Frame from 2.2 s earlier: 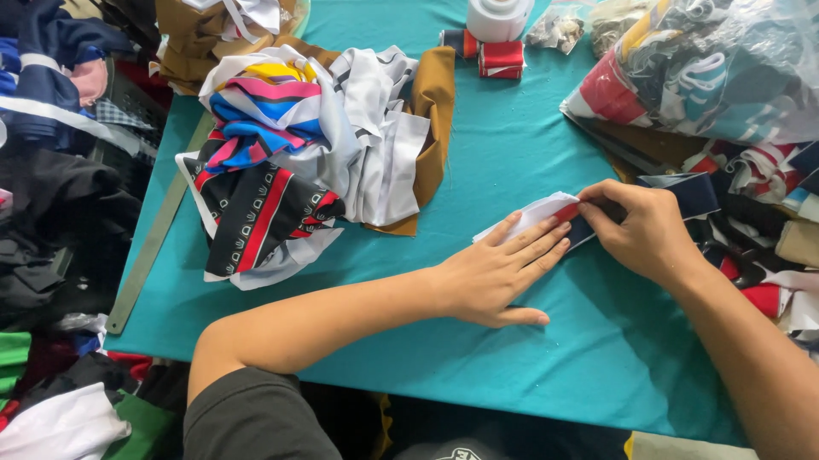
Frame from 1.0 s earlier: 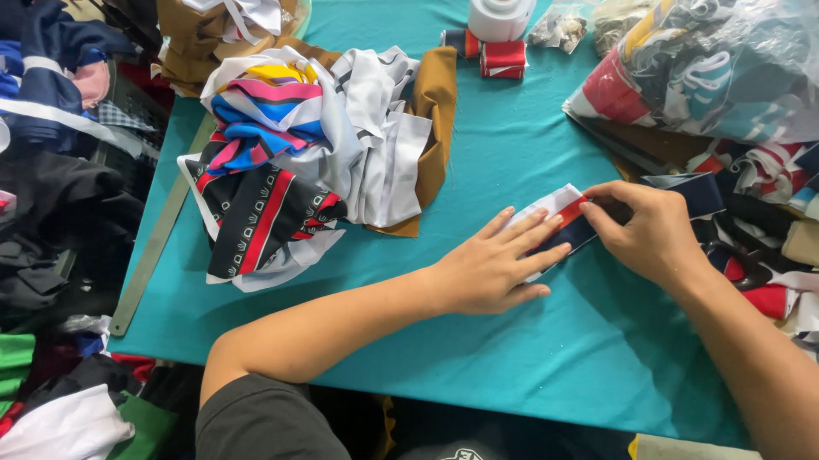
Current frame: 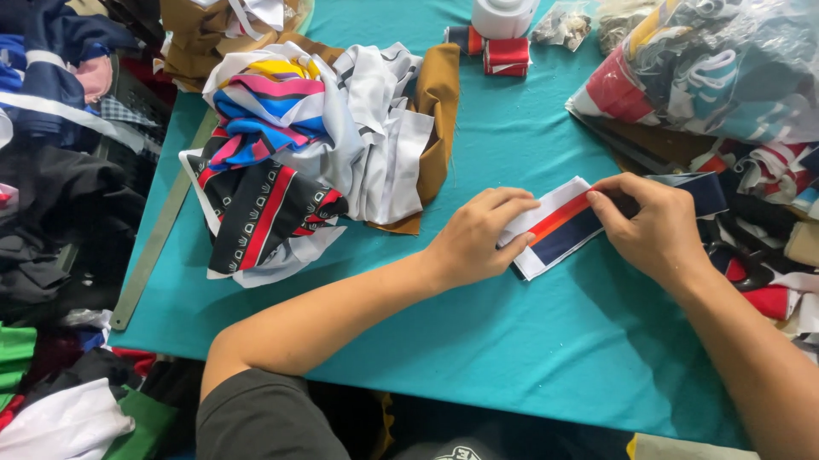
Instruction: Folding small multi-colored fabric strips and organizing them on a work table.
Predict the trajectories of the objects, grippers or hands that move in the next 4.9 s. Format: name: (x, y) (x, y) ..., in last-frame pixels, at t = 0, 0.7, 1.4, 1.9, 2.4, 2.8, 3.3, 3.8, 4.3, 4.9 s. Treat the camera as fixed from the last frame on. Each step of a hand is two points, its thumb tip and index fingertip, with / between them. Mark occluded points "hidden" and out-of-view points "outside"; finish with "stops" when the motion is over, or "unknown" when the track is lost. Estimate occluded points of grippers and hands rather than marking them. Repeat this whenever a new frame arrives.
white, red and navy striped fabric strip: (552, 227) (562, 231) (560, 232) (555, 231) (557, 231) (557, 230) (564, 227) (568, 223) (553, 238) (545, 240)
left hand: (532, 234)/(538, 205) (587, 213)/(589, 176) (598, 189)/(577, 192) (594, 188)/(573, 193) (589, 185)/(580, 192) (590, 185)/(580, 185) (568, 195)/(591, 176) (551, 302)/(573, 232) (541, 249)/(539, 247) (560, 204)/(575, 188)
right hand: (592, 195)/(593, 191) (598, 194)/(597, 187) (600, 195)/(596, 192) (598, 194)/(596, 192) (591, 198)/(595, 191) (596, 196)/(598, 191) (595, 192)/(600, 191) (597, 191)/(601, 190) (570, 206)/(577, 208) (570, 220)/(571, 222)

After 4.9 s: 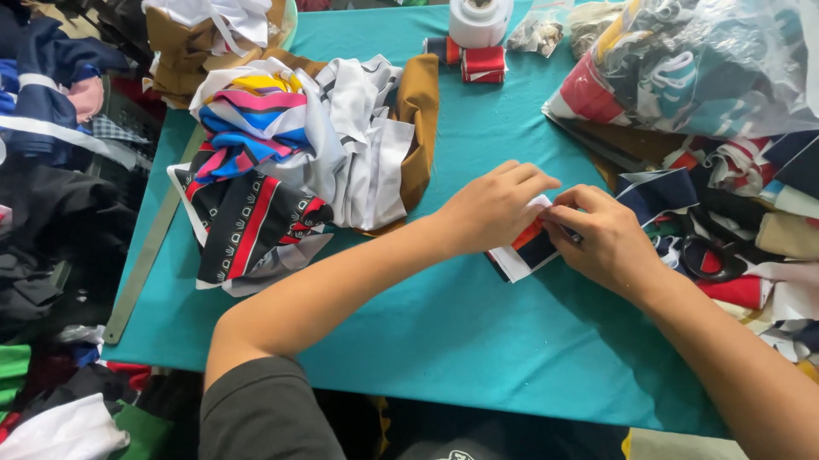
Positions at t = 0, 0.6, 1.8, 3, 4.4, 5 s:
white, red and navy striped fabric strip: (527, 240) (537, 230) (531, 228) (537, 228) (538, 223) (535, 218)
left hand: (539, 205)/(553, 189) (550, 200)/(550, 187) (527, 206)/(528, 199) (533, 219)/(534, 202) (535, 218)/(535, 207) (527, 219)/(531, 205)
right hand: (551, 220)/(551, 222) (558, 214)/(563, 198) (534, 256)/(536, 253) (559, 223)/(549, 207) (549, 220)/(544, 206) (551, 222)/(546, 208)

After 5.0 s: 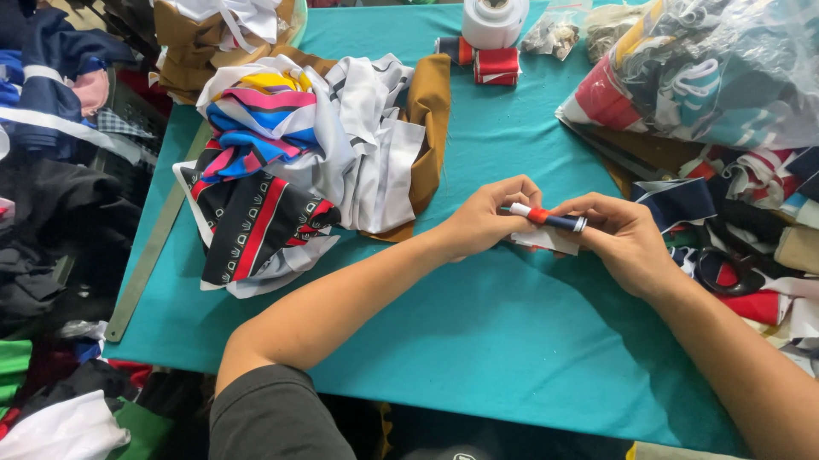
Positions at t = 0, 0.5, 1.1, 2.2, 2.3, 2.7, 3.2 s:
left hand: (536, 225)/(540, 211) (541, 226)/(540, 207) (552, 224)/(546, 233) (551, 234)/(550, 228) (548, 235)/(548, 231) (545, 219)/(550, 215) (561, 237)/(553, 216)
right hand: (561, 228)/(555, 214) (579, 204)/(556, 212) (555, 238)/(554, 223) (548, 247)/(554, 232) (550, 248)/(554, 233) (559, 226)/(558, 215) (554, 240)/(553, 224)

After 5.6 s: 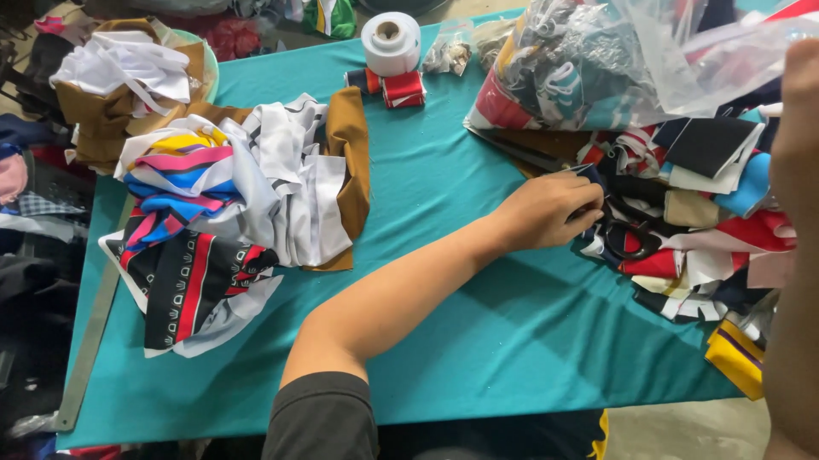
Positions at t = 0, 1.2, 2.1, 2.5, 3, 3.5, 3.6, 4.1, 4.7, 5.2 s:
navy fabric strip with white edges: (587, 178) (581, 200) (464, 227) (446, 239) (458, 222) (475, 239) (473, 232) (479, 230) (457, 207) (456, 218)
left hand: (600, 214)/(590, 212) (593, 219)/(569, 208) (459, 241)/(457, 233) (448, 229)/(448, 229) (444, 221)/(449, 213) (468, 260)/(465, 225) (461, 246)/(461, 223) (446, 223)/(456, 220) (409, 190)/(418, 185) (393, 184)/(396, 176)
right hand: (790, 87)/(788, 41) (585, 157)/(576, 152) (564, 179)/(568, 156) (557, 187)/(554, 156) (476, 198)/(459, 176) (484, 231)/(483, 216) (489, 224)/(487, 212) (534, 209)/(513, 207) (507, 228)/(481, 208) (500, 209)/(487, 203)

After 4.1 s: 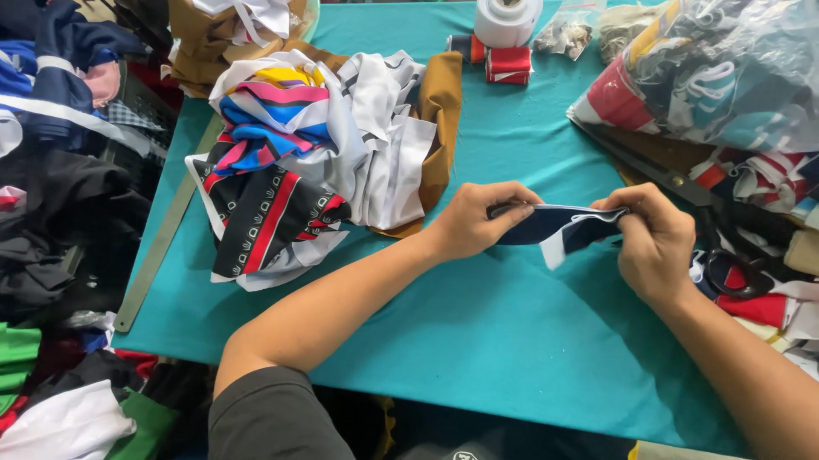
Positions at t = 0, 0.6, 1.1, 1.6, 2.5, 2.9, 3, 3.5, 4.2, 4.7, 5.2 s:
navy fabric strip with white edges: (559, 226) (542, 197) (539, 208) (534, 192) (525, 214) (520, 209) (520, 209) (522, 210) (526, 213) (581, 201) (561, 214)
left hand: (529, 210)/(540, 210) (497, 169)/(509, 165) (483, 159)/(489, 151) (532, 245)/(558, 234) (538, 254)/(533, 246) (543, 246)/(529, 237) (542, 244)/(538, 223) (538, 231)/(541, 217) (540, 228)/(536, 217) (540, 219)/(534, 213) (486, 247)/(473, 246)
right hand: (626, 215)/(605, 209) (589, 229)/(567, 203) (589, 208)/(576, 199) (585, 202)/(585, 194) (570, 225)/(562, 214) (556, 236)/(546, 225) (554, 241)/(545, 223) (554, 245)/(555, 202) (551, 240)/(555, 228) (659, 174)/(648, 168) (655, 179)/(644, 170)

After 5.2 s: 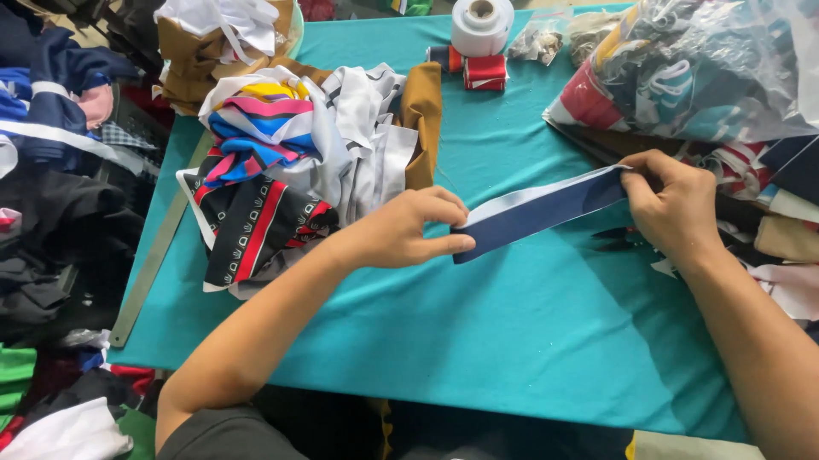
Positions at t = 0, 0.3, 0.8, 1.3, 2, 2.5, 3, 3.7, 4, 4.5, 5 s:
navy fabric strip with white edges: (541, 212) (536, 217) (532, 215) (532, 216) (535, 213) (551, 215) (579, 224) (588, 213) (583, 214) (544, 246) (545, 242)
left hand: (469, 246)/(457, 247) (460, 244)/(453, 244) (453, 239)/(451, 225) (456, 254)/(461, 218) (431, 246)/(454, 244) (465, 250)/(469, 255) (506, 283)/(505, 291) (579, 230)/(595, 230) (556, 241)/(569, 243) (501, 276)/(517, 282) (498, 254)/(508, 251)
right hand: (629, 176)/(619, 167) (617, 179)/(623, 173) (617, 177)/(617, 177) (618, 177)/(620, 171) (622, 171)/(624, 169) (634, 163)/(635, 159) (660, 141)/(654, 145) (651, 148)/(648, 149) (646, 157)/(640, 154) (562, 230)/(555, 233) (524, 258)/(517, 259)

